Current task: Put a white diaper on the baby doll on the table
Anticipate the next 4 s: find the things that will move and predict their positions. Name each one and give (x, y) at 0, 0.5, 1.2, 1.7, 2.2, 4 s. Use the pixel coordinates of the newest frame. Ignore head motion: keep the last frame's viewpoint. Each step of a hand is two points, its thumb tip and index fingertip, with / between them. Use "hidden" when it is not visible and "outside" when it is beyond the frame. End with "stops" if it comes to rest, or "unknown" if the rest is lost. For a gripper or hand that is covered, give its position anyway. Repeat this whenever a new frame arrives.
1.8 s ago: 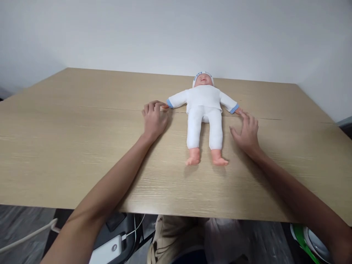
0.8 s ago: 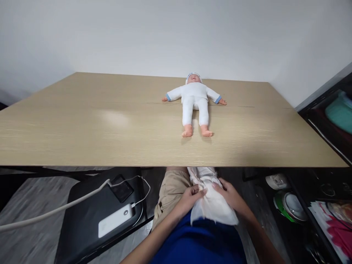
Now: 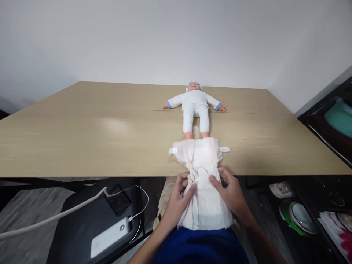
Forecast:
white diaper: (202, 185) (201, 182) (197, 179) (199, 178) (201, 174) (193, 126)
left hand: (198, 182)/(194, 179) (194, 192)/(187, 188) (175, 138)/(184, 130) (195, 134)/(205, 135) (201, 117)/(209, 115) (189, 125)/(192, 117)
right hand: (209, 177)/(211, 176) (208, 170)/(210, 159) (192, 165)/(190, 150) (192, 165)/(190, 150) (192, 156)/(190, 141) unknown

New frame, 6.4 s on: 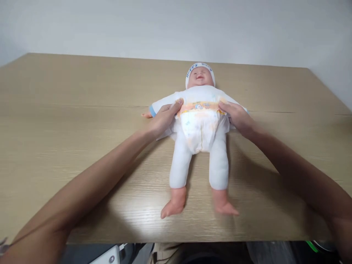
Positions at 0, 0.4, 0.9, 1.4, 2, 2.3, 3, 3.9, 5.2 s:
white diaper: (200, 127) (200, 131) (201, 134) (199, 134) (198, 136) (198, 137) (197, 133) (199, 137) (200, 134)
left hand: (184, 98)/(183, 115) (182, 103)/(178, 104) (224, 122)/(220, 117) (223, 128)/(219, 117) (219, 127)/(218, 116) (219, 127)/(218, 114) (165, 125)/(162, 122) (165, 121)/(153, 135) (188, 116)/(180, 113)
right hand: (217, 102)/(215, 115) (228, 122)/(230, 122) (230, 132)/(236, 132) (233, 131)/(238, 136) (214, 114)/(220, 121) (223, 133)/(215, 122) (205, 118)/(196, 102) unknown

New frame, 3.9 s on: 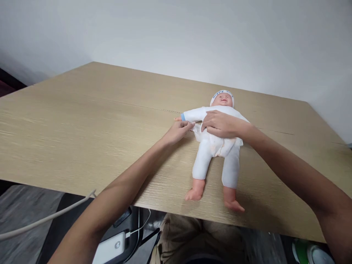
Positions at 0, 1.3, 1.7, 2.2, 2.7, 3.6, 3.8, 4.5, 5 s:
left hand: (198, 123)/(186, 132) (216, 122)/(208, 119) (215, 168)/(212, 166) (216, 152)/(207, 152) (217, 152)/(212, 152) (216, 153)/(210, 147) (218, 151)/(212, 146) (217, 150)/(213, 150) (216, 147)/(215, 144)

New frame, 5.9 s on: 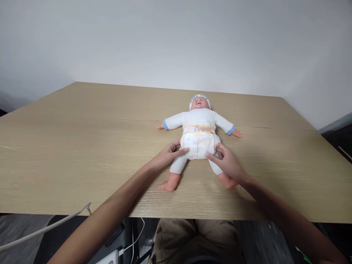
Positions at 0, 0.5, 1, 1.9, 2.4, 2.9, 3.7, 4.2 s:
baby doll in white outfit: (199, 135) (199, 135) (199, 135) (199, 138) (223, 169) outside outside outside
white diaper: (199, 142) (199, 142) (199, 142) (199, 143) (234, 180) outside outside outside
left hand: (191, 149)/(194, 144) (186, 149)/(182, 146) (177, 143)/(176, 136) (184, 125)/(178, 126) (188, 166)/(175, 163) outside outside outside
right hand: (206, 155)/(208, 151) (211, 158)/(215, 150) (220, 149)/(217, 141) (216, 127)/(216, 121) (230, 143)/(224, 130) outside/(221, 241) (231, 250)/(231, 252) (234, 229)/(236, 233)

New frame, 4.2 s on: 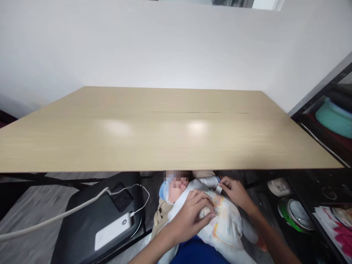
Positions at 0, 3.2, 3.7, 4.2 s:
baby doll in white outfit: (201, 214) (197, 220) stops
left hand: (214, 216)/(214, 216) (235, 245)/(230, 223) (235, 249)/(232, 225) (235, 258)/(233, 230)

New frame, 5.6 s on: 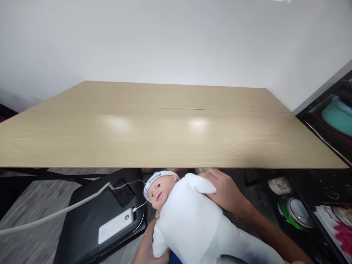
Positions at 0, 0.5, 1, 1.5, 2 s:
baby doll in white outfit: (198, 226) (212, 211) (205, 166) (202, 166) (202, 157)
left hand: (173, 238)/(169, 225) (176, 206)/(176, 186) (182, 151)/(181, 142) (172, 152)/(170, 143) (172, 146)/(170, 141)
right hand: (203, 186)/(198, 181) (229, 171)/(222, 160) (225, 147)/(225, 145) (228, 154)/(227, 146) (223, 144)/(225, 141)

